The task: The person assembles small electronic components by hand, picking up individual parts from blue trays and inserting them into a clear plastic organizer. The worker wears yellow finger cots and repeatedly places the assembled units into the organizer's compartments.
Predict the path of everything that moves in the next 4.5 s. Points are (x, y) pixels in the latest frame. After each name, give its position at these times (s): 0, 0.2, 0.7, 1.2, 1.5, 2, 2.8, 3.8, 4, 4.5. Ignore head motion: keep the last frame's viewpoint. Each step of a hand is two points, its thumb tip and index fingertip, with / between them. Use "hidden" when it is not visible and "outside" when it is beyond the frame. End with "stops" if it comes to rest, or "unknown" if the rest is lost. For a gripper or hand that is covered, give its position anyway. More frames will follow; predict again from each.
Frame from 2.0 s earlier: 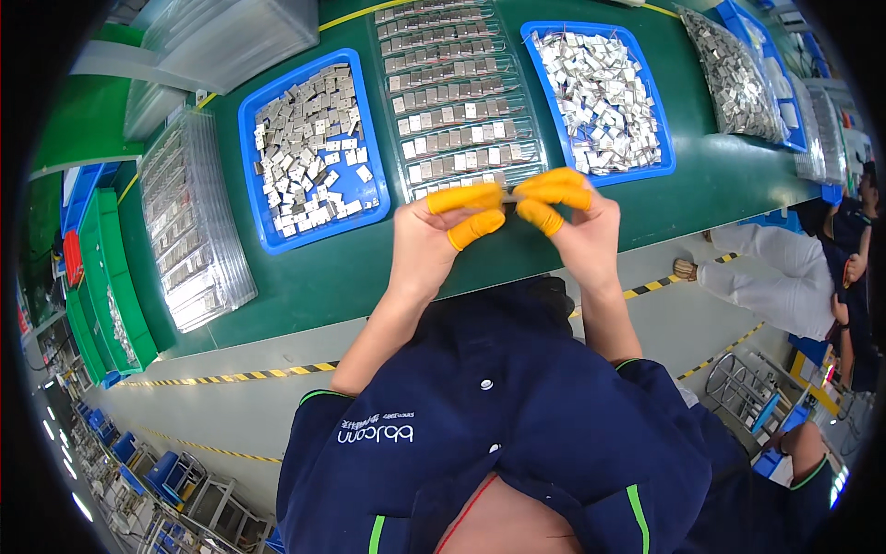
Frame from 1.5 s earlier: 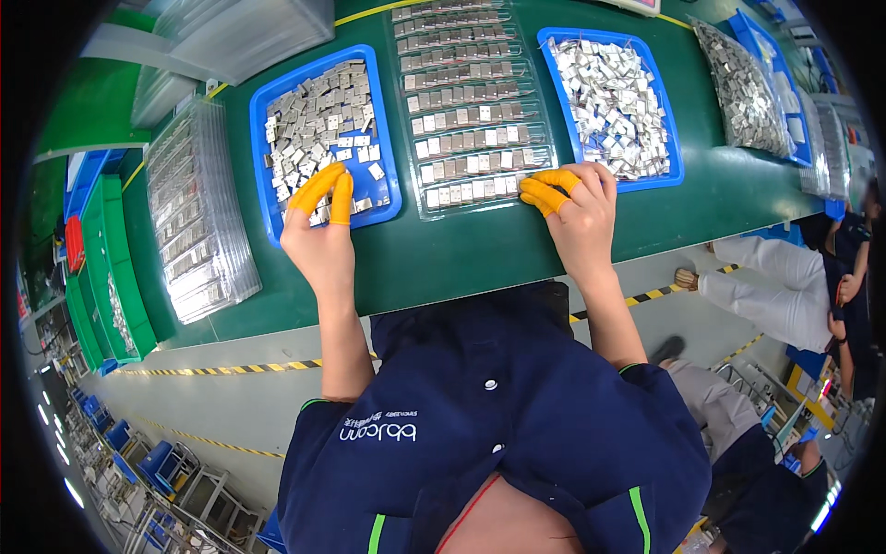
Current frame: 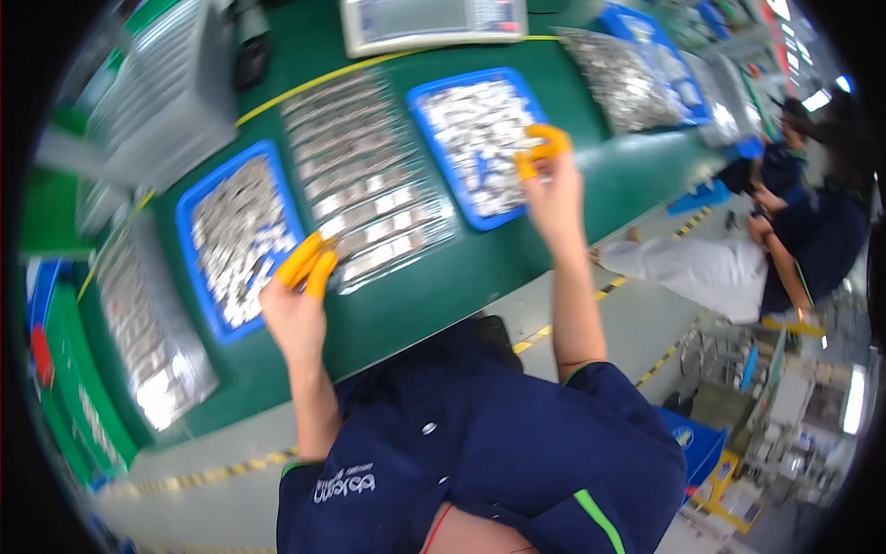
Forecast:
small metal connector shell: (330, 244) (344, 246) (363, 244) (395, 243) (406, 258) (427, 268) (428, 259) (420, 239) (433, 243) (434, 234)
small white connector insert: hidden (469, 170) (401, 227) (408, 238) (416, 260) (433, 268) (437, 262) hidden hidden hidden
left hand: (325, 258)/(312, 237) (337, 257)/(329, 240) (356, 251)/(346, 233) (389, 257)/(381, 236) (401, 274)/(394, 252) (425, 279)/(422, 262) (424, 268)/(420, 251) (418, 254)/(409, 233) (423, 259)/(407, 234) (439, 290)/(424, 244)
right hand: (515, 163)/(522, 141) (475, 180)/(481, 156) (416, 238)/(413, 216) (422, 245)/(417, 223) (426, 271)/(417, 247) (440, 280)/(433, 261) (446, 272)/(442, 256) (456, 251)/(458, 225) (455, 250)/(453, 235) (463, 234)/(451, 226)

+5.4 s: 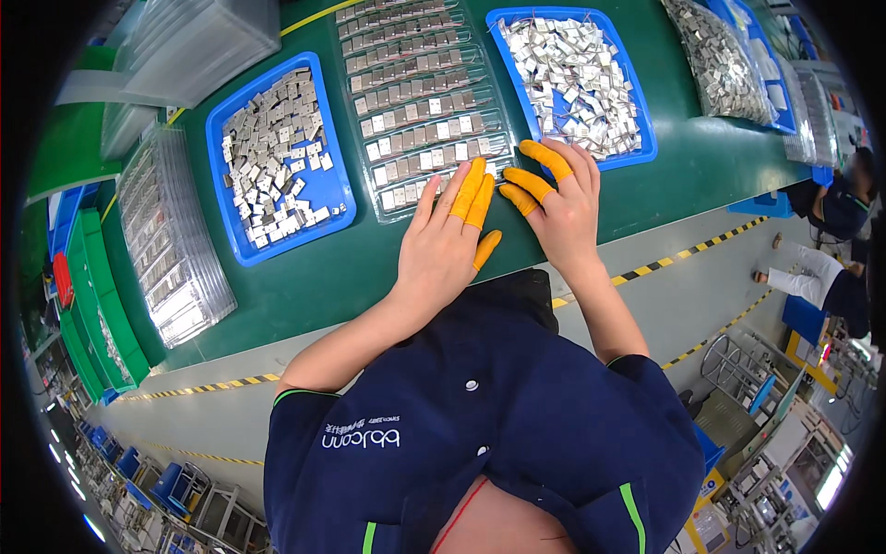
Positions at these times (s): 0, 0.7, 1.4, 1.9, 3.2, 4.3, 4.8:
clear ribbed plastic tray lid: hidden hidden (138, 15) (152, 4) hidden (269, 75) (244, 125)
left hand: (489, 235)/(483, 186) (374, 208)/(365, 179) (374, 201)/(358, 173) (363, 202)/(355, 186) (251, 220)/(149, 278) (205, 223)/(210, 210) (214, 249)/(218, 235)
right hand: (516, 190)/(518, 172) (530, 184)/(540, 154) (277, 20)/outside (236, 15)/(230, 1) unknown

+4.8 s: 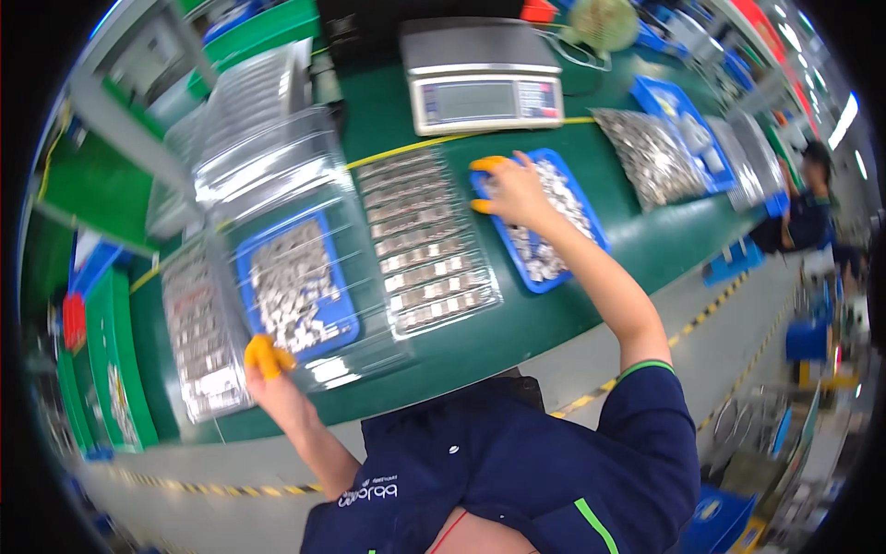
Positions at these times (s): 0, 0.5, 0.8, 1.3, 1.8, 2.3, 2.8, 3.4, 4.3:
clear organizer tray filled with connectors: (421, 238) (421, 238) (421, 238) (421, 238) (421, 238) (421, 238) (430, 248) (435, 289) (435, 328)
clear ribbed plastic tray lid: (298, 249) (424, 234) (425, 228) (423, 229) (415, 237) (423, 241) (429, 250) (432, 293) (429, 338)
left hand: (261, 342)/(264, 332) (383, 288)/(388, 280) (388, 275)/(392, 270) (394, 281)/(392, 263) (413, 320)/(374, 293) (413, 327)/(380, 307) (414, 338)/(377, 315) (397, 385)/(377, 382) (456, 405)/(457, 390)
right hand: (479, 203)/(478, 168) (507, 127)/(509, 111) (405, 151)/(399, 117) (385, 169)/(388, 154) (381, 172)/(378, 155) (381, 172)/(376, 156) (379, 178)/(383, 163) (427, 206)/(416, 182) (437, 230)/(441, 205)

